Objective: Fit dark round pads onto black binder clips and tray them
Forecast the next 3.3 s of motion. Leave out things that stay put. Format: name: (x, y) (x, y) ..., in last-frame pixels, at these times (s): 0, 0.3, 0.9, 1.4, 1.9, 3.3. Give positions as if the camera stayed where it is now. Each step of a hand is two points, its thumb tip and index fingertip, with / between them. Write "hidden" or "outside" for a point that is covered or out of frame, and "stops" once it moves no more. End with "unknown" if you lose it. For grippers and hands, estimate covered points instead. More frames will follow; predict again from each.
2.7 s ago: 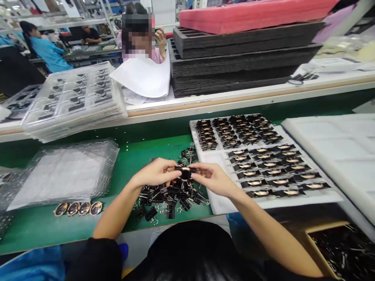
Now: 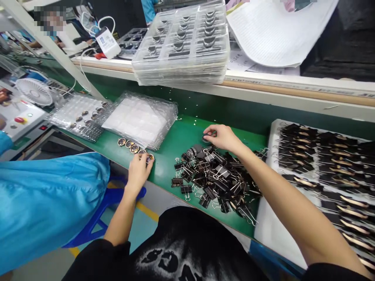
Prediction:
gold watch case: (150, 158) (178, 148) (206, 131) stops
gold watch case: (142, 154) (155, 155) stops
black binder clip: hidden hidden hidden (212, 141) (217, 138) (210, 133)
left hand: (153, 160)/(150, 156) (178, 151)/(179, 146) (206, 136)/(213, 125) (210, 132)/(207, 125) (208, 137)/(213, 124) (211, 140)/(214, 126)
right hand: (204, 137)/(203, 135) (208, 133)/(205, 131) (207, 134)/(213, 131) (215, 141)/(221, 145) (218, 131)/(224, 132) (226, 131)/(224, 132)

